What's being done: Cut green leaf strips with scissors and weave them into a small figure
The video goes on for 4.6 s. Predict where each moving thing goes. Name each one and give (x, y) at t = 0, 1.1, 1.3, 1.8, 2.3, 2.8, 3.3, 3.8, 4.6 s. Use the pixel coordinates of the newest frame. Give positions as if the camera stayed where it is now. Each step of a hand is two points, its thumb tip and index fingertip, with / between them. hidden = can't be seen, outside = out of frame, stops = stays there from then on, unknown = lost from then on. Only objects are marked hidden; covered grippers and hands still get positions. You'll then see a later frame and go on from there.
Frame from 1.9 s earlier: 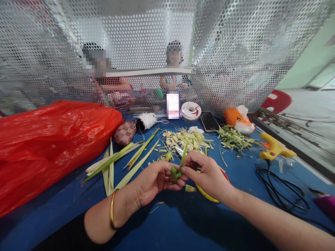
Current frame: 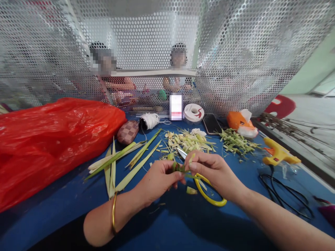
woven green leaf strips: (181, 168) (179, 170) (179, 162) (180, 163) (182, 168) (182, 167) (181, 169) (171, 157) (178, 161)
left hand: (185, 175)/(186, 179) (188, 176)/(184, 184) (184, 170)/(184, 172) (186, 169)/(186, 170) (193, 177)/(189, 180) (189, 172)/(187, 175) (192, 180)/(190, 179) (181, 159)/(179, 161) (184, 163)/(188, 165)
right hand: (188, 163)/(189, 173) (183, 169)/(187, 174) (188, 163)/(190, 162) (183, 168)/(187, 168) (182, 174)/(186, 164) (184, 168)/(186, 164) (182, 167)/(188, 168) (201, 151)/(203, 154) (174, 174)/(176, 192)

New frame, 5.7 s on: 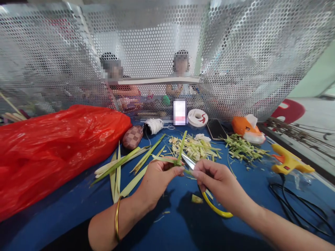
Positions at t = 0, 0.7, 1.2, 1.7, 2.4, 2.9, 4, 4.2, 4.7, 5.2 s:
woven green leaf strips: (179, 164) (191, 180) (187, 191) (195, 198) (189, 179) (191, 185) (185, 171) (184, 171) (180, 167) (182, 168)
left hand: (186, 168)/(186, 169) (195, 177)/(197, 187) (200, 197)/(193, 212) (211, 218)/(206, 216) (192, 167)/(199, 183) (202, 187)/(195, 205) (190, 171)/(190, 166) (189, 170)/(188, 165) (185, 166)/(186, 164) (190, 174)/(187, 176)
right hand: (190, 172)/(197, 181) (193, 167)/(198, 178) (186, 180)/(186, 185) (188, 178)/(190, 187) (191, 162)/(193, 173) (190, 168)/(194, 179) (184, 185)/(198, 203) (184, 188)/(198, 206) (190, 168)/(191, 181) (190, 177)/(193, 185)

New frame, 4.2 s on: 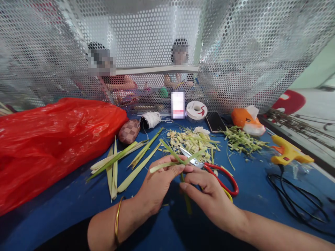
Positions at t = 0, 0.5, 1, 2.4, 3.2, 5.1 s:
woven green leaf strips: (182, 165) (177, 162) (180, 162) (193, 188) (187, 173) (180, 167)
left hand: (187, 164)/(186, 159) (183, 160)/(184, 158) (188, 168)/(185, 170) (202, 191)/(196, 209) (188, 162)/(194, 177) (184, 167)/(183, 162)
right hand: (182, 182)/(196, 200) (188, 162)/(189, 175) (188, 171)/(191, 179) (187, 173)/(193, 182) (187, 161)/(191, 172) (180, 180)/(192, 194)

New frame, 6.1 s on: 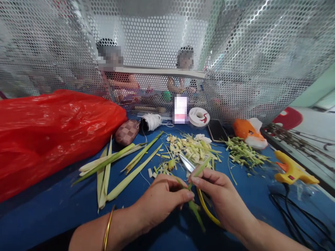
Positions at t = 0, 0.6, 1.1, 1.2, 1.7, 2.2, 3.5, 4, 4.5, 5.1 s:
woven green leaf strips: (189, 187) (190, 196) (191, 199) (193, 195) (181, 174) (180, 174) (180, 178) (184, 173) (192, 171) (192, 186)
left hand: (196, 194)/(192, 201) (202, 203)/(195, 216) (204, 208)/(195, 226) (202, 195)/(196, 211) (189, 173)/(189, 177) (187, 173)/(185, 172) (184, 173)/(183, 172) (184, 173)/(186, 167) (169, 147)/(185, 163) (189, 187)/(201, 185)
right hand: (189, 179)/(193, 187) (188, 183)/(186, 192) (191, 185)/(188, 197) (195, 179)/(189, 180) (191, 177)/(192, 187) (191, 179)/(198, 192) (178, 200)/(191, 216) (197, 172)/(195, 167) (202, 167)/(203, 176) (197, 174)/(201, 183)

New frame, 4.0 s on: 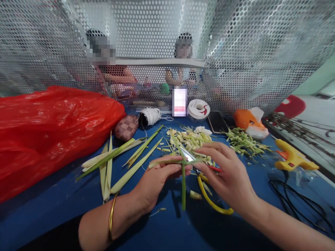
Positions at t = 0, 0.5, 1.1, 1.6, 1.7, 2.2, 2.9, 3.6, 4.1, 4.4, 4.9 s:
woven green leaf strips: (184, 165) (192, 162) (192, 177) (189, 179) (187, 179) (182, 170) (186, 176) (192, 194) (179, 177) (175, 173) (180, 175)
left hand: (184, 165)/(185, 159) (167, 141)/(184, 156) (189, 178)/(200, 176) (196, 183)/(197, 176) (197, 183)/(196, 178) (187, 168)/(185, 163) (191, 176)/(187, 173) (199, 191)/(200, 208) (186, 167)/(190, 175) (179, 161)/(183, 163) (186, 166)/(188, 170)
right hand: (196, 164)/(195, 159) (201, 158)/(203, 167) (196, 165)/(200, 174) (193, 168)/(197, 176) (192, 170)/(196, 176) (197, 161)/(192, 160) (188, 171)/(191, 185) (197, 159)/(192, 158) (187, 206)/(176, 198) (184, 202)/(177, 194) (175, 211)/(165, 202)

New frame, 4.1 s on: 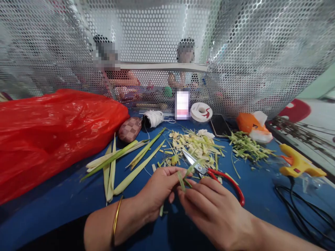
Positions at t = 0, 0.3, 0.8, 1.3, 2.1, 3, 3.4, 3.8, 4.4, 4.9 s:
woven green leaf strips: (183, 180) (178, 176) (183, 177) (186, 175) (184, 174) (189, 176) (189, 175) (191, 172) (186, 168) (187, 171)
left hand: (189, 169)/(193, 177) (182, 164)/(186, 165) (190, 168)/(192, 172) (188, 168)/(192, 172) (185, 166)/(189, 171) (196, 175)/(199, 185) (189, 173)/(192, 173) (191, 179)/(197, 172) (188, 170)/(185, 164) (190, 174)/(183, 168)
right hand: (190, 209)/(179, 200) (188, 204)/(180, 197) (178, 214)/(168, 204) (193, 172)/(191, 178) (198, 179)/(187, 169) (190, 175)/(194, 157) (189, 175)/(197, 179) (192, 171)/(202, 179) (196, 174)/(191, 167) (194, 170)/(197, 173)

